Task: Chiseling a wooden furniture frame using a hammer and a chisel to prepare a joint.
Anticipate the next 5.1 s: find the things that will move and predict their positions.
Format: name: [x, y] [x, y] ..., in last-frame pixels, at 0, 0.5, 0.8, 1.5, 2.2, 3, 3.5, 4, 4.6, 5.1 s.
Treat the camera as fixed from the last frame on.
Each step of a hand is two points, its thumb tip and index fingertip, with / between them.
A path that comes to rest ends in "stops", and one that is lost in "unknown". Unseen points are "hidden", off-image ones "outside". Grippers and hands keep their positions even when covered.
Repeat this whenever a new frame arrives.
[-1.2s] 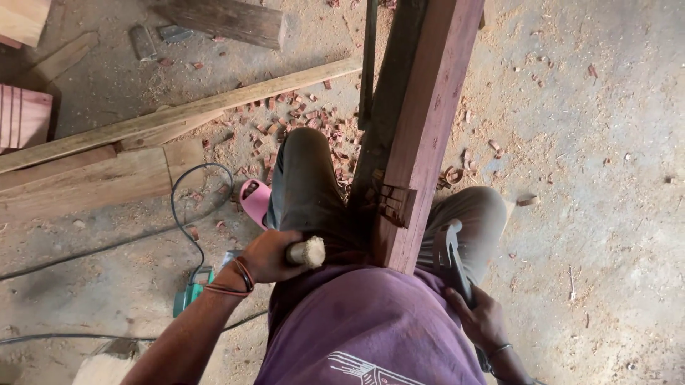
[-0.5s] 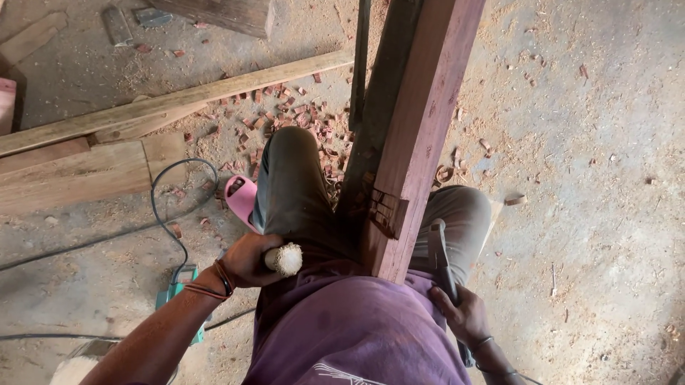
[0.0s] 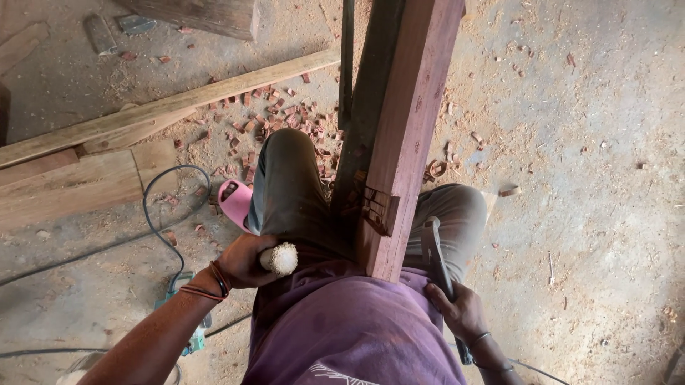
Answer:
wooden-handled chisel: [277, 259] [278, 256] [278, 257] [278, 253] [280, 254] [268, 211] [451, 228] [430, 172] [455, 189] [483, 205]
claw hammer: [439, 272] [441, 270] [441, 269] [441, 266] [442, 266] [439, 268] [444, 267] [443, 267] [444, 262] [638, 256]
left hand: [280, 274]/[285, 252] [281, 272]/[284, 251] [282, 272]/[284, 253] [282, 270]/[283, 250] [284, 269]/[284, 250] [292, 232]/[283, 207] [452, 259]/[477, 233] [447, 203]/[453, 184] [471, 228]/[479, 199] [484, 236]/[518, 200]
right hand: [431, 286]/[436, 290] [433, 284]/[438, 292] [434, 283]/[441, 293] [434, 281]/[440, 291] [434, 282]/[440, 290] [433, 283]/[437, 290] [432, 282]/[436, 288] [432, 279]/[438, 290] [438, 280]/[440, 286] [582, 309]/[590, 293]

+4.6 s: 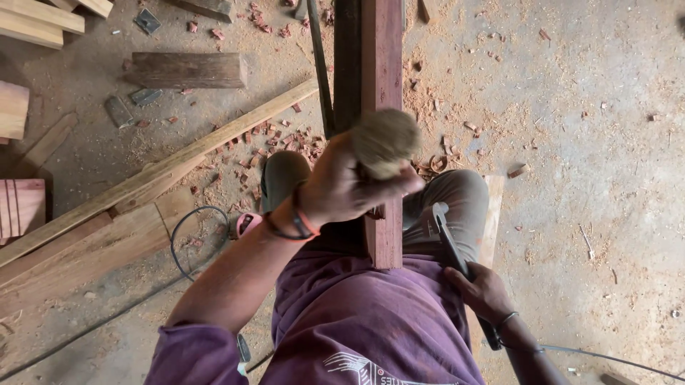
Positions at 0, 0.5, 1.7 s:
wooden-handled chisel: [381, 150] [429, 169] [411, 174]
claw hammer: [451, 252] [585, 181] [473, 202]
left hand: [405, 179]/[401, 153] [439, 194]/[455, 156] [434, 196]/[449, 155]
right hand: [448, 271]/[455, 278] [555, 243]/[560, 228] [508, 256]/[524, 201]

